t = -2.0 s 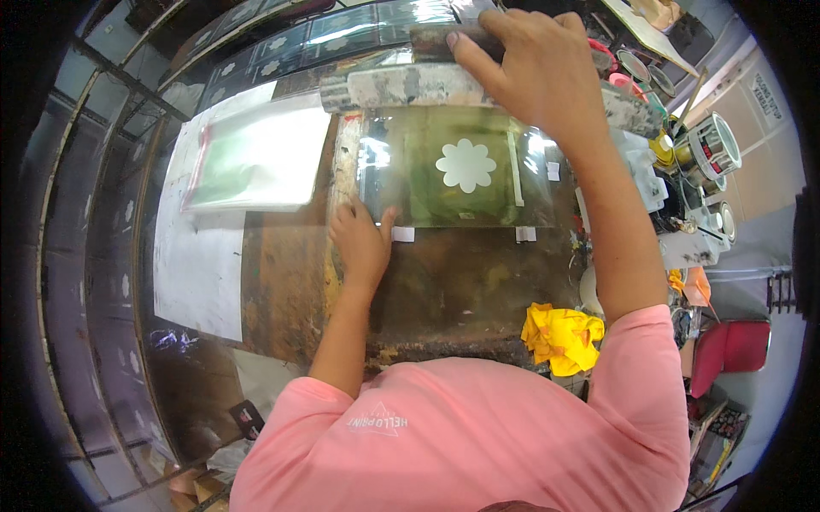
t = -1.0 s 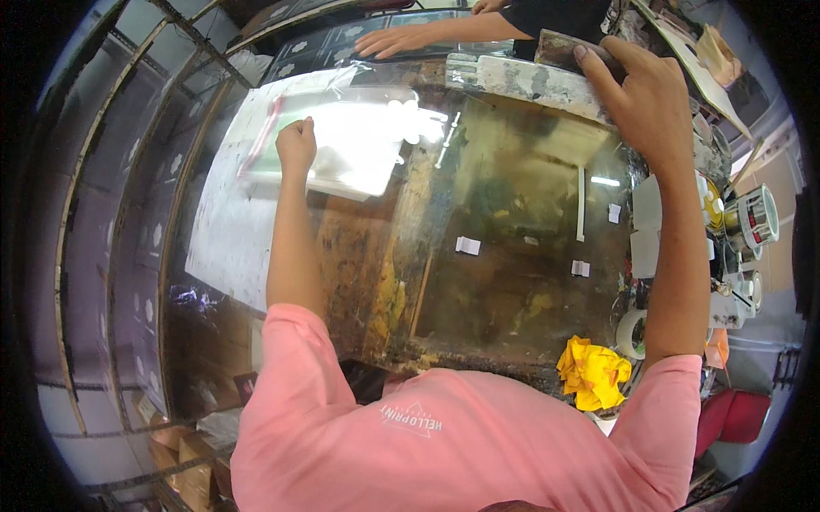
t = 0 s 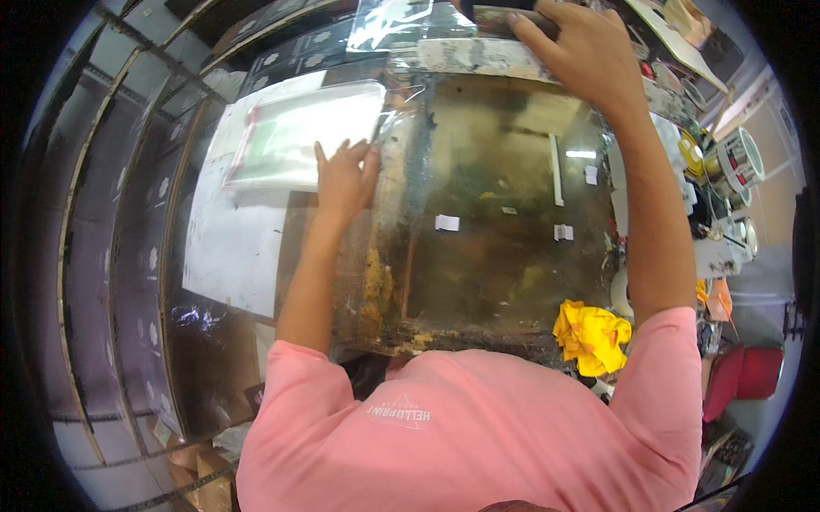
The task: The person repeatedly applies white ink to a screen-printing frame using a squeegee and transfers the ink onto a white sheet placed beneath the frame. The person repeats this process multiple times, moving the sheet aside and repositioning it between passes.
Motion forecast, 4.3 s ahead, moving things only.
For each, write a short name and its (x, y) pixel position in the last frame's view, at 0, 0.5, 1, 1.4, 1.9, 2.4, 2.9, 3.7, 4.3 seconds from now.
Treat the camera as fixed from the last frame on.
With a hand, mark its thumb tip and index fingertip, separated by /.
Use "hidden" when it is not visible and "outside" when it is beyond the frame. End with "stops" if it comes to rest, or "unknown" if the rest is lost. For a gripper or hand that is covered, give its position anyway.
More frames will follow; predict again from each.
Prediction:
screen-printing frame: (525, 58) (533, 57) (532, 69) (526, 64) (521, 144) (515, 152) (516, 150) (523, 127) (515, 47)
wooden squeegee: (523, 23) hidden hidden hidden (525, 183) (519, 180) (516, 87) (529, 147) (519, 16)
clear plastic sheet: (327, 134) (486, 163) (505, 169) (504, 167) hidden hidden hidden (502, 207) (507, 167)
left hand: (373, 153)/(370, 149) (550, 255)/(535, 194) (572, 266)/(554, 201) (567, 254)/(553, 197) (474, 225)/(439, 187) (467, 254)/(427, 204) (472, 249)/(424, 194) (464, 185)/(412, 148) (444, 181)/(437, 180)
right hand: (520, 21)/(558, 38) (515, 6)/(550, 22) outside/(553, 18) outside/(552, 15) (510, 193)/(527, 180) (502, 193)/(508, 176) (498, 90)/(510, 82) (519, 161)/(537, 142) (517, 10)/(554, 28)

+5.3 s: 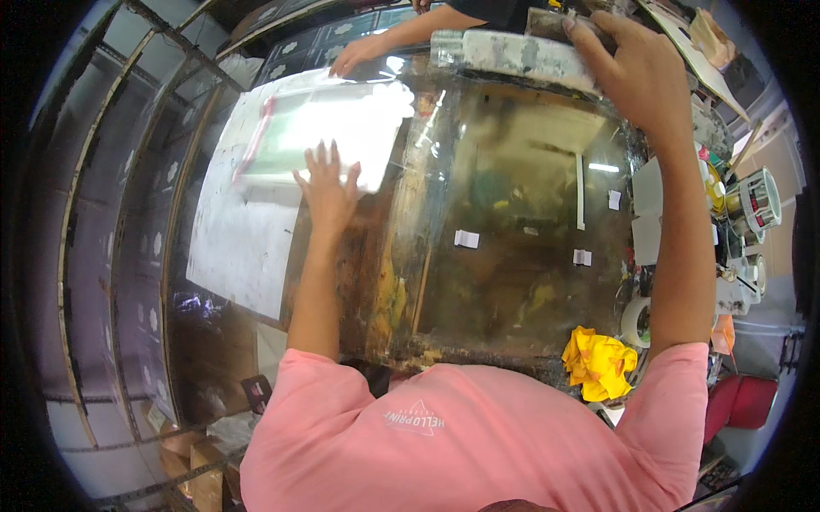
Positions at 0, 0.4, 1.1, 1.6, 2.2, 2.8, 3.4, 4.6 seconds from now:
screen-printing frame: (551, 61) (560, 69) (582, 80) (574, 95) (557, 96) (541, 168) (540, 170) (559, 108)
wooden squeegee: (573, 29) (570, 35) hidden hidden hidden (538, 244) (539, 86) (578, 77)
clear plastic sheet: hidden (329, 133) (513, 170) (524, 186) stops
left hand: (348, 161)/(322, 141) (333, 143)/(335, 141) (567, 270)/(559, 208) (586, 292)/(577, 226) (518, 173)/(473, 134) (481, 267)/(446, 217) (486, 269)/(444, 204) (470, 203)/(433, 171)
right hand: (573, 27)/(591, 25) (567, 34)/(594, 42) (572, 16)/(598, 39) (569, 9)/(597, 30) (561, 65)/(595, 72) (521, 255)/(531, 236) (525, 95)/(536, 89) (565, 78)/(590, 79)

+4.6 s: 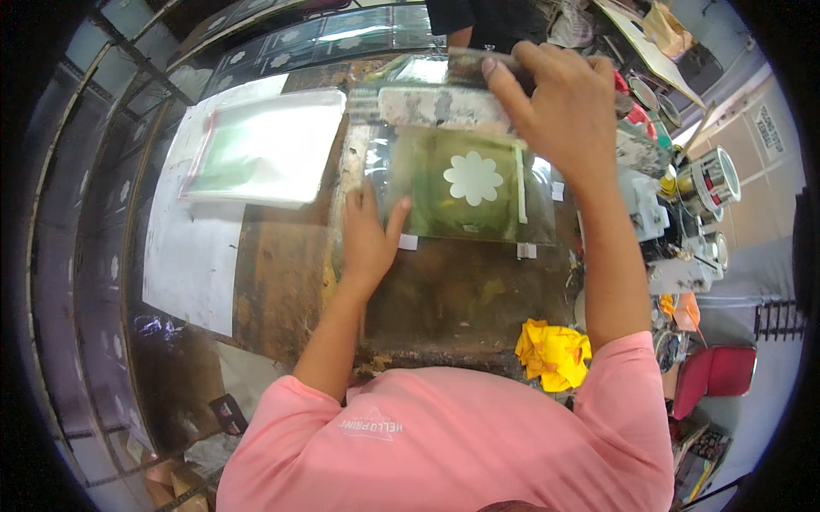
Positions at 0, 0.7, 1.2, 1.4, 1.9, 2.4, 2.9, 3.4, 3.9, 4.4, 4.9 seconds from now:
screen-printing frame: (487, 102) (481, 67) (477, 65) (474, 69) (475, 78) (497, 71) (505, 86) (498, 86) (489, 146) (481, 164) (481, 166)
wooden squeegee: (506, 69) (506, 28) (508, 29) (507, 36) (507, 41) hidden hidden hidden (503, 141) (481, 237) (483, 99)
clear plastic sheet: (464, 182) (424, 132) (290, 130) (281, 127) (281, 127) hidden hidden hidden hidden hidden hidden
clear plastic sheet: hidden hidden hidden hidden (261, 148) (421, 171) (466, 186) (470, 189) stops
left hand: (406, 205)/(368, 176) (324, 132)/(324, 136) (221, 148)/(211, 151) (283, 177)/(267, 168) (280, 162)/(274, 165) (475, 250)/(450, 202) (523, 289)/(507, 218) (527, 289)/(513, 221) (423, 187)/(389, 142) (427, 268)/(386, 218) (431, 269)/(384, 209)
right hand: (492, 72)/(521, 71) (493, 23)/(528, 31) (496, 27)/(530, 36) (496, 30)/(532, 39) (489, 34)/(524, 35) (490, 14)/(529, 38) outside/(527, 20) (492, 8)/(532, 31) (475, 134)/(504, 116) (461, 247)/(475, 230) (469, 105)/(479, 98)

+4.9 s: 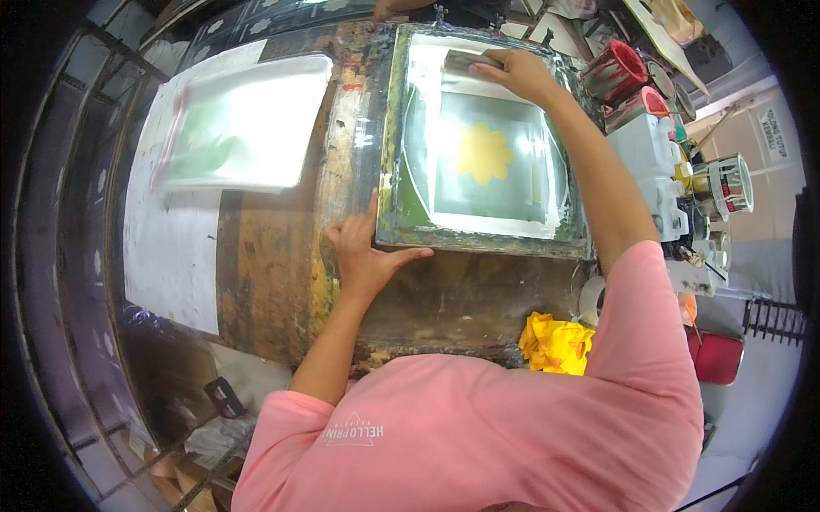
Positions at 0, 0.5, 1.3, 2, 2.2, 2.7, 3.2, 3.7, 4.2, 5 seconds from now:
screen-printing frame: (487, 143) (487, 138) (546, 62) (539, 57) (512, 116) (486, 140) (485, 142) (487, 138) (546, 95) (535, 24)
wooden squeegee: (489, 68) (497, 184) (546, 13) (542, 12) (541, 110) (491, 225) (487, 66) (496, 211) (559, 48) hidden
clear plastic sheet: (476, 165) (476, 165) (476, 165) (476, 165) (476, 165) (476, 165) (476, 165) (476, 165) (476, 165) (431, 117)
left hand: (430, 256)/(377, 191) (426, 249)/(377, 189) (421, 222)/(369, 171) (431, 216)/(372, 164) (424, 170)/(355, 111) (424, 254)/(378, 200) (427, 256)/(376, 195) (425, 244)/(375, 191) (423, 201)/(364, 144) (317, 139)/(291, 108)
right hand: (474, 73)/(484, 66) (473, 194)/(493, 178) (548, 5)/(583, 29) (546, 6)/(577, 30) (514, 110)/(544, 97) (471, 241)/(483, 221) (471, 75)/(483, 70) (474, 214)/(497, 194) (532, 42)/(560, 39) outside

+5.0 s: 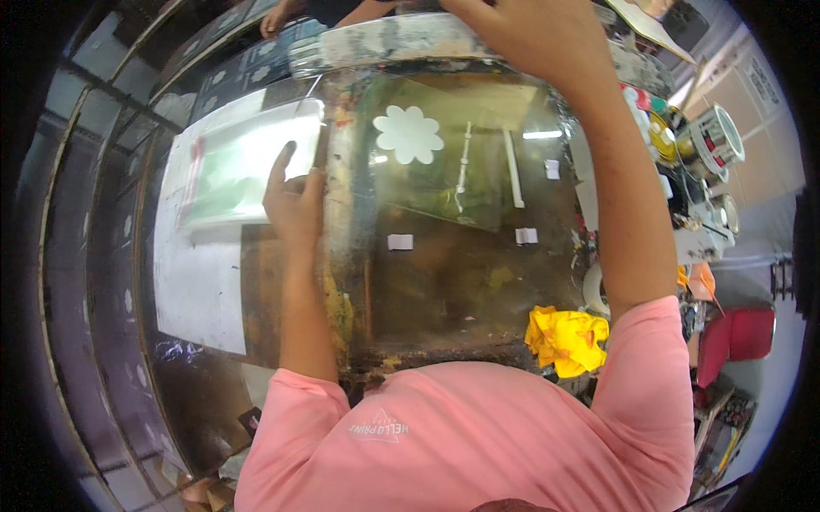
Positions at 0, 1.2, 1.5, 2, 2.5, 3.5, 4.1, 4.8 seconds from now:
screen-printing frame: (455, 38) (446, 45) (462, 54) (471, 66) (468, 68) (476, 85) (468, 133) (466, 152)
wooden squeegee: hidden outside hidden hidden hidden hidden (487, 142) (482, 224)
clear plastic sheet: (404, 138) (259, 72) hidden hidden hidden hidden hidden hidden
clear plastic sheet: hidden (253, 174) (431, 165) (458, 174) (460, 179) (455, 178) (454, 220) (454, 220)
left hand: (315, 172)/(291, 148) (307, 179)/(304, 176) (476, 241)/(447, 189) (522, 268)/(498, 201) (499, 234)/(468, 191) (528, 284)/(508, 220) (392, 192)/(357, 149) (425, 262)/(375, 212)
right hand: outside/(493, 1) (449, 3)/outside outside/(490, 9) outside outside (450, 30)/(494, 29) (458, 143)/(475, 106) (473, 237)/(472, 217)

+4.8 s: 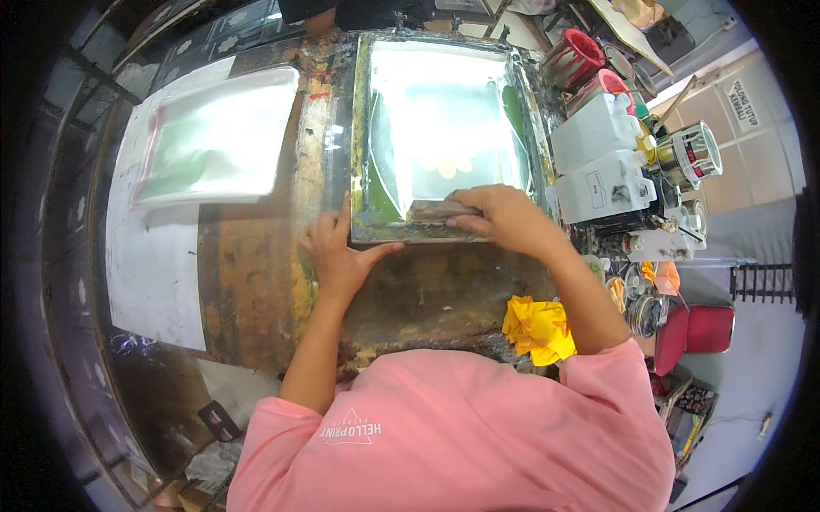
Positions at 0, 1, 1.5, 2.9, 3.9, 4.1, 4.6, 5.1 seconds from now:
screen-printing frame: (451, 136) (449, 142) (464, 140) (449, 140) (514, 91) (515, 51) (500, 26) (460, 22)
wooden squeegee: (464, 211) (441, 84) (473, 196) (438, 62) (526, 51) (516, 5) outside outside
clear plastic sheet: (446, 207) (446, 207) (446, 207) (446, 207) (446, 207) (440, 153) (413, 117) (265, 101)
left hand: (398, 248)/(348, 194) (397, 258)/(343, 200) (393, 219)/(346, 177) (401, 256)/(345, 197) (365, 159)/(312, 129) (350, 203)/(323, 191) (289, 117)/(288, 116) (197, 143)/(168, 139)
right hand: (455, 224)/(452, 204) (421, 89)/(433, 77) (446, 205)/(464, 187) (421, 68)/(434, 62) (482, 42)/(511, 38) outside/(516, 9) outside outside

